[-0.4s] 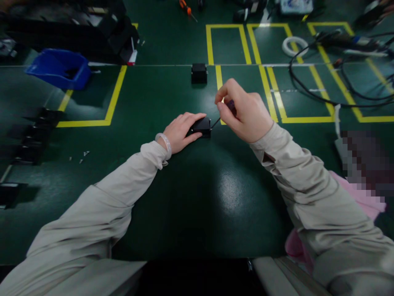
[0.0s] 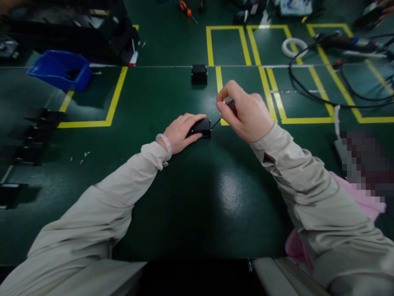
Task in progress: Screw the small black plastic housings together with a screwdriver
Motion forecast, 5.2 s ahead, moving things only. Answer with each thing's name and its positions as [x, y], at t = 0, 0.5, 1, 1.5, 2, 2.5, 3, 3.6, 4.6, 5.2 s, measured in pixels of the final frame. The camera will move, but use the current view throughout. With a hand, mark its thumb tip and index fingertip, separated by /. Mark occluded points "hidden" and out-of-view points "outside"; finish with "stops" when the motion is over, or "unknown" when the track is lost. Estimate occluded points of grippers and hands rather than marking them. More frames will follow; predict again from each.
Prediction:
right hand: [217, 106]/[217, 106] [219, 105]/[216, 100] [217, 107]/[216, 104] [215, 109]/[215, 105] [216, 109]/[214, 104] [217, 108]/[214, 101] [216, 107]/[216, 105] [219, 108]/[215, 98] [220, 107]/[215, 104] [217, 107]/[216, 109]

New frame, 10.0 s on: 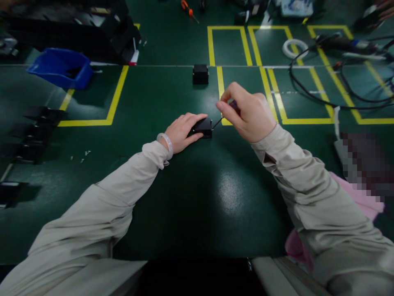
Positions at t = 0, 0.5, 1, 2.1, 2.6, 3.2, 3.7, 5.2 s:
screwdriver with dark handle: [227, 112] [225, 112] [231, 119] [226, 111] [227, 110] [228, 111] [226, 112] [244, 94]
left hand: [204, 135]/[208, 117] [204, 135]/[208, 117] [204, 135]/[208, 117] [204, 135]/[208, 117] [204, 135]/[208, 118] [203, 135]/[208, 118] [203, 136]/[208, 117] [200, 132]/[199, 131]
right hand: [217, 105]/[220, 106] [218, 108]/[218, 103] [227, 118]/[226, 112] [219, 105]/[219, 102] [222, 105]/[220, 100] [224, 105]/[220, 98] [220, 107]/[219, 102] [242, 87]/[244, 82]

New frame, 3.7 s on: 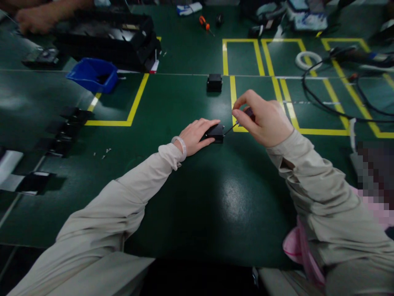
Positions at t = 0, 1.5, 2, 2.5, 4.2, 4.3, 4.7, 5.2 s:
screwdriver with dark handle: [241, 120] [260, 104] [243, 116] [241, 118] [245, 110] [243, 110] [242, 110] [231, 108]
left hand: [215, 140]/[221, 123] [214, 137]/[213, 136] unknown
right hand: [236, 115]/[235, 110] [258, 97]/[260, 93] [245, 106]/[248, 105] [242, 108]/[246, 107] [244, 102]/[246, 101] [242, 103]/[244, 102] [243, 104]/[241, 103] [225, 104]/[228, 100]

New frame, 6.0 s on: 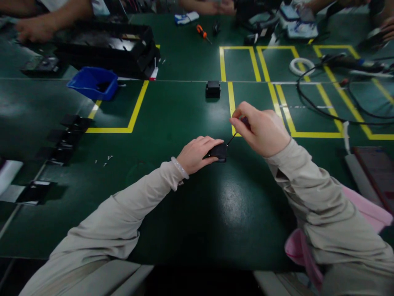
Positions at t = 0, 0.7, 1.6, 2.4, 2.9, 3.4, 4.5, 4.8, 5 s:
left hand: [220, 159]/[224, 143] [219, 152]/[224, 135] [219, 150]/[224, 133] unknown

